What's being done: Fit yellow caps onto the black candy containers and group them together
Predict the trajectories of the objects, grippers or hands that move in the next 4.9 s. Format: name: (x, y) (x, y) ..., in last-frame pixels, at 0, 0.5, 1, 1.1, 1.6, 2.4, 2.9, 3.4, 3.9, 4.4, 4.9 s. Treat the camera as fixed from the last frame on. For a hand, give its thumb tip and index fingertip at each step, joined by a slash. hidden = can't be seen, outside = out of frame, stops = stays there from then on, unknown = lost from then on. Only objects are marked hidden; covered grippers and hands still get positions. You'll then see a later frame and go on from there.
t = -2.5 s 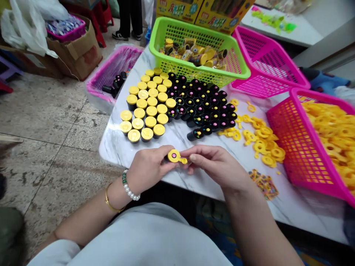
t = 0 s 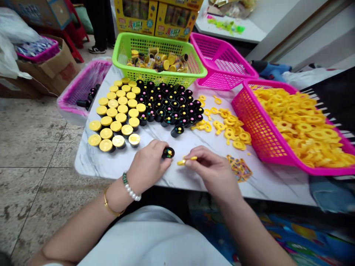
black candy container: (168, 153) (168, 158) (171, 159) (168, 159) (170, 161) (138, 134) stops
yellow plastic cap: (187, 160) (172, 157) (174, 156) (171, 157) (172, 159) (138, 132) stops
black candy container: (177, 131) (177, 131) (177, 131) (177, 131) (177, 131) (177, 131) (177, 131) (180, 131) (174, 155) (171, 159) (173, 160)
yellow plastic cap: hidden hidden hidden hidden hidden (191, 155) (184, 160) (193, 176) (195, 138) (181, 159) (180, 161)
left hand: (169, 156)/(170, 148) (169, 163)/(169, 160) (172, 158)/(176, 158) (174, 162)/(174, 152) (174, 164)/(176, 160) (148, 168)/(148, 164) (178, 147)/(169, 130) (180, 138)/(175, 130) (172, 160)/(172, 154) (173, 163)/(172, 158) (174, 164)/(174, 158)
right hand: (180, 162)/(182, 161) (170, 150)/(177, 154) (169, 150)/(178, 154) (171, 151)/(177, 156) (169, 159)/(177, 155) (141, 135)/(139, 135) (179, 178)/(184, 159) (192, 176)/(188, 178) (190, 138)/(187, 132) (177, 155)/(176, 152) (178, 153)/(181, 154)

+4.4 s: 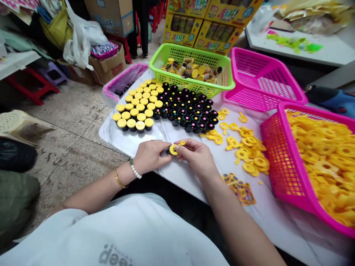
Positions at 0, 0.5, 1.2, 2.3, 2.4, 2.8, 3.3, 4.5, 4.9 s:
black candy container: (169, 151) (170, 152) (170, 152) (173, 150) (173, 152) (173, 150) (173, 155) (124, 131) (124, 131)
yellow plastic cap: (174, 149) (174, 152) (175, 151) (177, 149) (178, 151) (178, 150) (174, 154) (124, 130) (124, 130)
black candy container: hidden hidden hidden hidden hidden hidden hidden (157, 142) (164, 144)
left hand: (169, 155)/(171, 152) (170, 156)/(173, 153) (171, 157)/(172, 154) (178, 154)/(176, 150) (179, 153)/(175, 151) (183, 159)/(177, 151) (179, 158)/(177, 152) (153, 150)/(156, 138) (161, 149)/(163, 139)
right hand: (173, 146)/(175, 146) (174, 144)/(178, 148) (173, 144)/(178, 149) (178, 144)/(176, 144) (173, 144)/(175, 144) (188, 140)/(183, 146) (173, 147)/(176, 144) (157, 146)/(154, 148) (211, 139)/(217, 136)

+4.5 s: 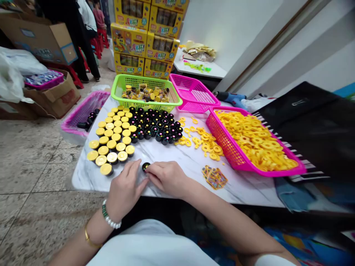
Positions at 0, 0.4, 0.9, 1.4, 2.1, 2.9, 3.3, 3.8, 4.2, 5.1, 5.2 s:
black candy container: (146, 168) (152, 166) (153, 168) (151, 169) (152, 170) (148, 169) (151, 169) (151, 171) (149, 168) (147, 173) (138, 167)
yellow plastic cap: hidden (189, 142) (162, 168) (153, 167) (154, 168) (151, 166) (153, 168) (153, 169) (152, 166) (148, 170) (138, 166)
left hand: (145, 177)/(143, 164) (151, 173)/(150, 162) (154, 174)/(153, 165) (153, 173)/(154, 169) (157, 176)/(156, 169) (158, 170)/(155, 169) (155, 171)/(153, 162) (153, 165)/(153, 168) (155, 170)/(153, 165) (146, 174)/(147, 164) (138, 172)/(138, 161)
right hand: (149, 173)/(145, 175) (184, 146)/(187, 142) (160, 169)/(161, 167) (151, 163)/(158, 164) (151, 165)/(158, 166) (150, 164)/(158, 167) (152, 163)/(158, 167) (150, 162)/(155, 163) (150, 162)/(154, 159) (165, 157)/(166, 157) (174, 153)/(176, 149)

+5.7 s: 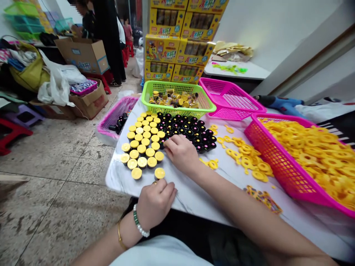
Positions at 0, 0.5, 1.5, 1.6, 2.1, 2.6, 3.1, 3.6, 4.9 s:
black candy container: (163, 144) (168, 148) (184, 181) (184, 182) (183, 183) (181, 181) (185, 186) (169, 171) (163, 165)
yellow plastic cap: (213, 164) hidden hidden (209, 181) (186, 181) (184, 178) (186, 184) (172, 168) (162, 164)
yellow plastic cap: (199, 166) (199, 166) (199, 166) (199, 166) (199, 166) (199, 166) (199, 166) (199, 166) (196, 173)
left hand: (175, 188)/(175, 185) (172, 185)/(170, 180) (183, 187)/(185, 179) (184, 187)/(185, 179) (185, 188)/(187, 181) (189, 184)/(187, 180) (187, 189)/(186, 183) (180, 197)/(178, 179) (184, 189)/(183, 180)
right hand: (167, 146)/(166, 147) (171, 153)/(173, 154) unknown

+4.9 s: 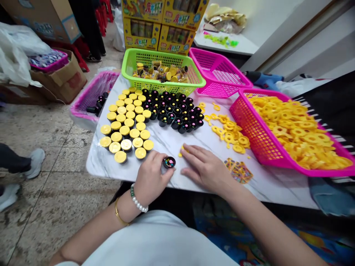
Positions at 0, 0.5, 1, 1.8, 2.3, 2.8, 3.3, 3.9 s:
yellow plastic cap: (182, 151) (189, 174) (173, 162) (175, 164) (174, 163) (174, 166) (175, 166) (172, 168)
left hand: (171, 167)/(170, 159) (172, 167)/(172, 159) (174, 167)/(174, 165) (173, 171)/(178, 167) (175, 172)/(177, 169) (176, 168)/(174, 159) (174, 172)/(178, 164) (169, 171)/(171, 156)
right hand: (181, 169)/(179, 152) (190, 174)/(187, 174) (171, 155)/(177, 158) (172, 156)/(180, 161) (171, 156)/(179, 160) (174, 156)/(178, 161) (180, 162)/(182, 164) (172, 174)/(171, 163)

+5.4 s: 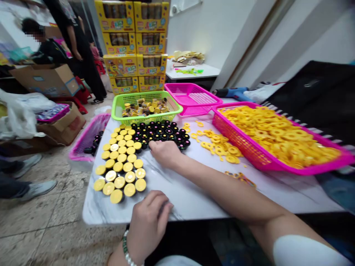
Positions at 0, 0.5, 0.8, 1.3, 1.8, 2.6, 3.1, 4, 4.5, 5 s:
black candy container: (151, 144) (170, 190) (171, 194) (170, 192) (170, 190) (171, 195) (175, 193) (175, 199) (183, 202) (182, 205)
yellow plastic cap: hidden hidden hidden hidden (194, 191) (175, 194) (180, 194) (182, 199) (184, 201) (183, 202)
left hand: (167, 203)/(171, 201) (173, 194)/(174, 183) (177, 201)/(178, 189) unknown
right hand: (155, 149)/(153, 149) (180, 192)/(178, 190) unknown

